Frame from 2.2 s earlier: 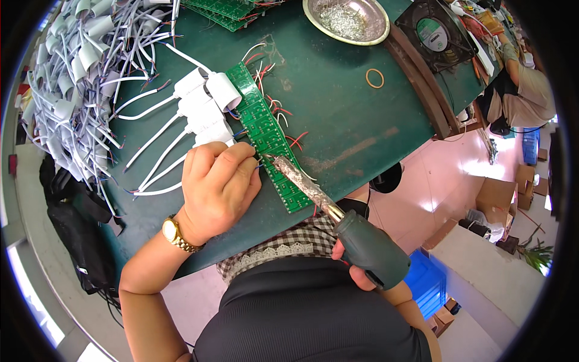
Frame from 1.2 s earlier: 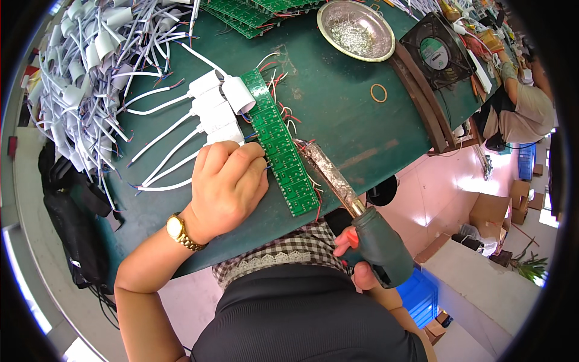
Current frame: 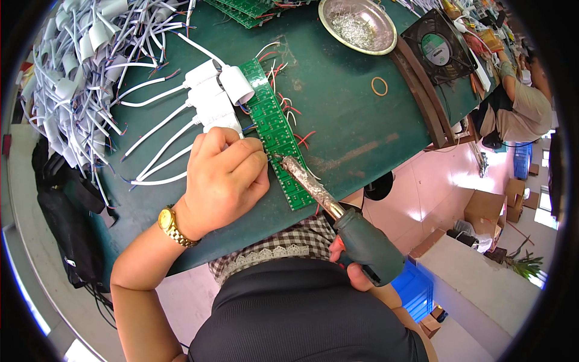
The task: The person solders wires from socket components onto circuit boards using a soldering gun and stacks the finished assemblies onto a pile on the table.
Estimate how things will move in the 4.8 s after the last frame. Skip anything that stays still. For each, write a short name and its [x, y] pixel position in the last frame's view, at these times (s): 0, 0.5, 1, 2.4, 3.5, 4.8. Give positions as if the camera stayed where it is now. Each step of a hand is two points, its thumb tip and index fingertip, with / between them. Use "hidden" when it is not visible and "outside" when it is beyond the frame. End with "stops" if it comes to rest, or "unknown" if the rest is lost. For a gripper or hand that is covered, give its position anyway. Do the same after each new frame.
soldering gun: [352, 230] [353, 233] [362, 228] [387, 210] [377, 212] [369, 238]
left hand: [253, 165]/[263, 160] [256, 165]/[263, 159] [257, 162]/[263, 161] outside [236, 205]/[247, 200] [246, 171]/[252, 167]
right hand: [342, 269]/[338, 237] [341, 266]/[340, 236] [354, 262]/[344, 229] [374, 241]/[374, 217] [362, 254]/[352, 215] [356, 275]/[336, 251]

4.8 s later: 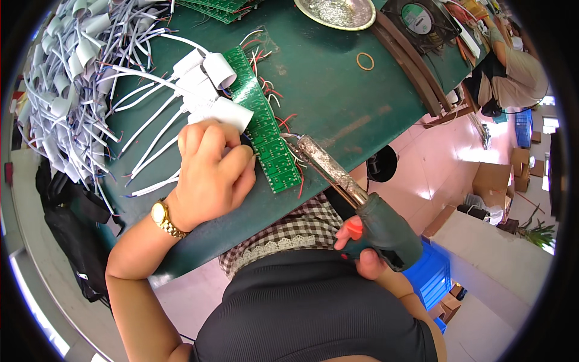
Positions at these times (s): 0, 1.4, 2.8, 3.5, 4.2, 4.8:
soldering gun: [375, 214] [365, 218] [357, 222] [371, 222] [377, 205] [354, 220]
white socket with cable: [232, 114] [242, 106] stops
left hand: [242, 161]/[247, 155] [239, 156]/[243, 151] [242, 159]/[244, 155] [245, 158]/[244, 158] [262, 159]/[259, 156] [241, 158]/[245, 156]
right hand: [366, 254]/[343, 232] [350, 255]/[345, 222] [343, 250]/[345, 226] [348, 239]/[350, 227] [346, 238]/[344, 210] [341, 258]/[334, 229]

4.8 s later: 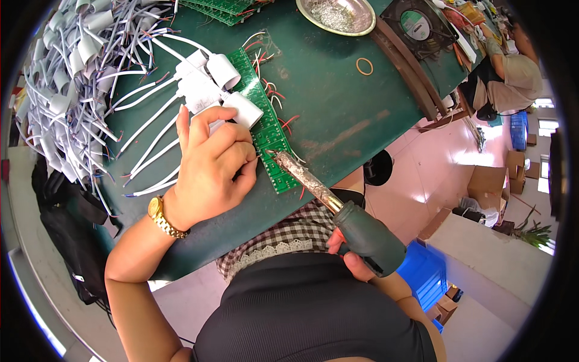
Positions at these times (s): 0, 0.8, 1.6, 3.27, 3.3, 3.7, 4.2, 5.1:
soldering gun: [353, 222] [363, 220] [361, 222] [361, 222] [362, 222] [387, 212] [392, 203] [389, 186]
white socket with cable: hidden [243, 158] [243, 158] [242, 159] [241, 159] [243, 160] [240, 162] [230, 161]
left hand: [241, 160]/[246, 158] [247, 156]/[248, 160] [247, 156]/[248, 158] [245, 156]/[245, 157] [245, 156]/[245, 157] [247, 158]/[246, 162] [249, 158]/[247, 155] [88, 65]/[103, 46]
right hand: [340, 259]/[333, 232] [344, 261]/[338, 221] [340, 262]/[337, 225] [343, 263]/[335, 224] [343, 263]/[335, 225] [361, 248]/[354, 215] [370, 242]/[366, 208] [375, 221]/[368, 197]

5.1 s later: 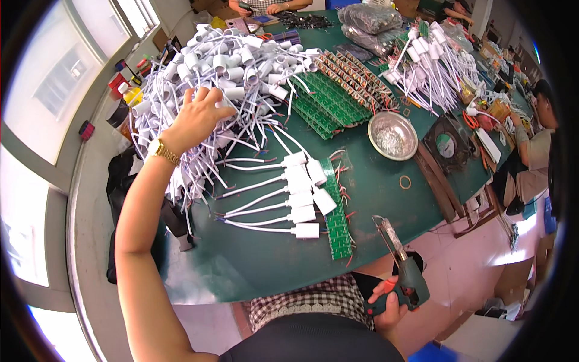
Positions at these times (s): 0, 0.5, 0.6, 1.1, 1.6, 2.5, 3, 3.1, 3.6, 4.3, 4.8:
soldering gun: [408, 271] [405, 275] [405, 273] [406, 277] [409, 270] [413, 271] [408, 275] [407, 275] [410, 275] [390, 296] [376, 305]
white socket with cable: hidden hidden hidden [155, 89] [134, 74] [68, 76] [307, 266] [307, 265] [308, 258] [309, 249] [306, 251]
left hand: [212, 119]/[229, 113] [140, 73]/[143, 68] [189, 97]/[199, 84] [167, 89]/[168, 73] [141, 68]/[143, 64] [66, 74]/[75, 63] [317, 267]/[320, 262] [320, 268]/[323, 262] [310, 251]/[318, 246] [315, 244]/[319, 242] [312, 245]/[317, 243]
right hand: [393, 295]/[391, 278] [388, 298]/[387, 281] [388, 297]/[386, 280] [387, 299]/[386, 280] [391, 295]/[390, 276] [395, 293]/[394, 275] [390, 298]/[390, 279] [388, 300]/[388, 279] [390, 300]/[391, 279] [372, 320]/[371, 299] [364, 324]/[363, 313]

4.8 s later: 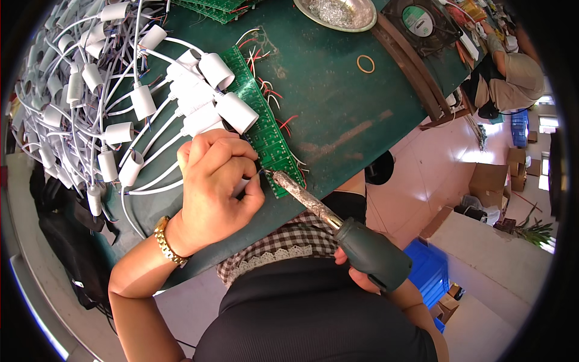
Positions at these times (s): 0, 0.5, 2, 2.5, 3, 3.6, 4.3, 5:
soldering gun: [356, 239] [376, 239] [357, 242] [383, 237] [376, 234] [372, 232] [376, 229] [375, 224]
white socket with cable: [131, 168] [131, 168] [131, 168] [131, 168] [131, 168] [109, 168] [263, 231] [221, 216]
left hand: [244, 179]/[249, 176] [244, 177]/[248, 175] [247, 180]/[252, 177] [248, 181]/[255, 178] [237, 183]/[240, 174] [120, 153]/[123, 139] [268, 233]/[275, 221] [223, 234]/[219, 212]
right hand: [348, 268]/[343, 251] [343, 272]/[347, 248] [348, 264]/[341, 252] [355, 261]/[353, 240] [358, 261]/[351, 237] [353, 261]/[348, 234] [357, 257]/[351, 226] [357, 253]/[352, 223]

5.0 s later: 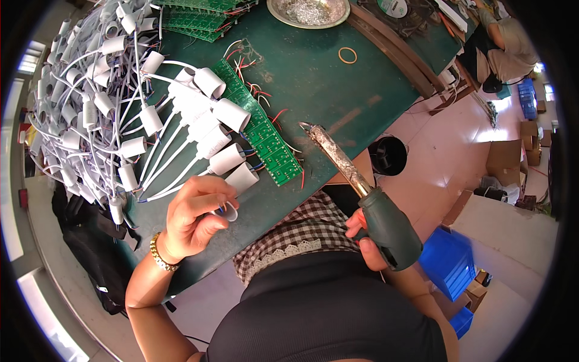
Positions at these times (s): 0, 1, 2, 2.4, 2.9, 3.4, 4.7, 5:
soldering gun: [379, 209] [377, 201] [363, 235] [355, 231] [350, 234] [368, 231] [383, 217] [382, 216]
white socket with cable: [225, 211] hidden hidden hidden hidden hidden [254, 205] hidden
left hand: [228, 226]/[224, 207] [258, 223]/[271, 213] [255, 190]/[264, 181] [255, 186]/[262, 176] [255, 184]/[262, 175] [257, 182]/[263, 177] [260, 204]/[263, 199] [263, 205]/[266, 199]
right hand: [364, 240]/[355, 210] [361, 237]/[352, 207] [349, 267]/[348, 247] [338, 265]/[341, 244] [338, 263]/[340, 246] [352, 266]/[350, 245] [366, 251]/[360, 228] [367, 250]/[358, 223]

